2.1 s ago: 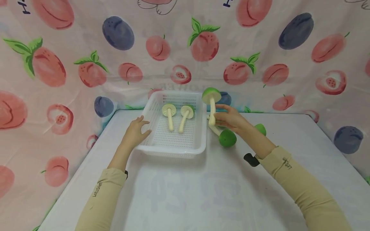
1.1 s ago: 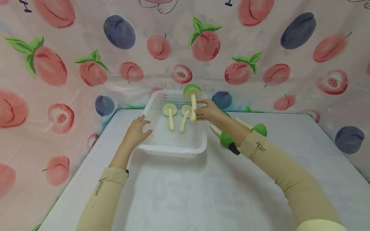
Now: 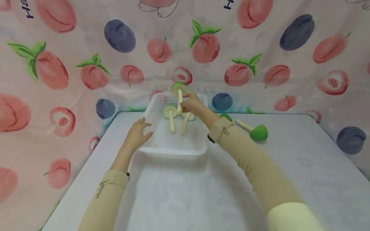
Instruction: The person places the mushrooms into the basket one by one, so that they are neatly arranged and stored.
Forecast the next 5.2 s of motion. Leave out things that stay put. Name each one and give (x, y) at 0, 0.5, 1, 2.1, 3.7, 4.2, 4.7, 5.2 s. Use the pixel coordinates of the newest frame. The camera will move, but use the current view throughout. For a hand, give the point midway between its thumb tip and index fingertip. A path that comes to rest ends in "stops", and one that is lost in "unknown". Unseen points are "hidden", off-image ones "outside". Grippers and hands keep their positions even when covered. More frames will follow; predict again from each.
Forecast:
green-capped toy mushroom: (180, 95) (176, 99) (176, 110) (180, 118) (179, 119) (182, 121) stops
right hand: (182, 100) (178, 105) (178, 119) (183, 119) (176, 123) (174, 116) (180, 113) (184, 113)

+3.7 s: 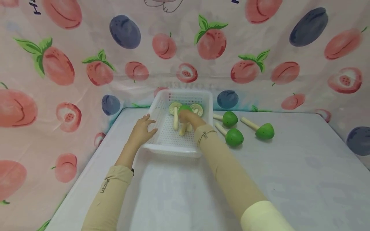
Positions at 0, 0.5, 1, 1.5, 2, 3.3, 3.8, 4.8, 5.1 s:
green-capped toy mushroom: (231, 136) (231, 136) (231, 136) (231, 136) (231, 136) (231, 136) (231, 136) (241, 139) (241, 136)
right hand: (181, 121) (179, 114) (184, 111) (189, 111) (200, 113) (234, 130) (235, 132) stops

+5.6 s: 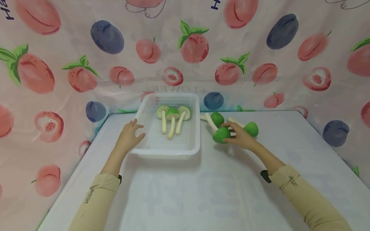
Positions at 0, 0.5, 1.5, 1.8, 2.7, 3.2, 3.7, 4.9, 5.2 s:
green-capped toy mushroom: (219, 132) (215, 132) (198, 127) (190, 127) (173, 121) (165, 118) (162, 116) (154, 124) (153, 128)
right hand: (223, 133) (220, 132) (203, 127) (193, 128) (174, 122) (167, 118) (161, 115) (153, 122) (153, 126)

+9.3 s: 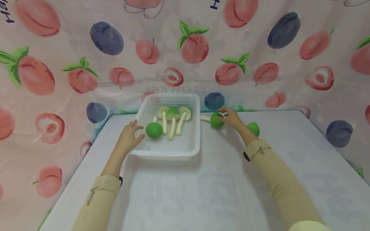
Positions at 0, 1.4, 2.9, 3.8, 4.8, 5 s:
green-capped toy mushroom: (214, 120) (215, 120) (214, 120) (214, 118) (203, 118) (196, 120)
right hand: (218, 114) (217, 119) (216, 119) (216, 116) (204, 118) (198, 119)

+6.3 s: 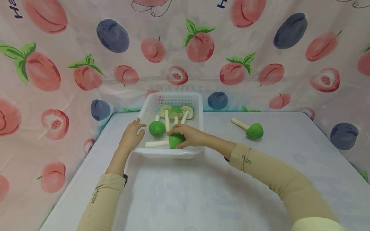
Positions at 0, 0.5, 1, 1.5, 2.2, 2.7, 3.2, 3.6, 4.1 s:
right hand: (173, 142) (171, 145) (171, 146) (171, 146) (171, 141) (176, 138) (190, 136) (208, 133) (227, 133)

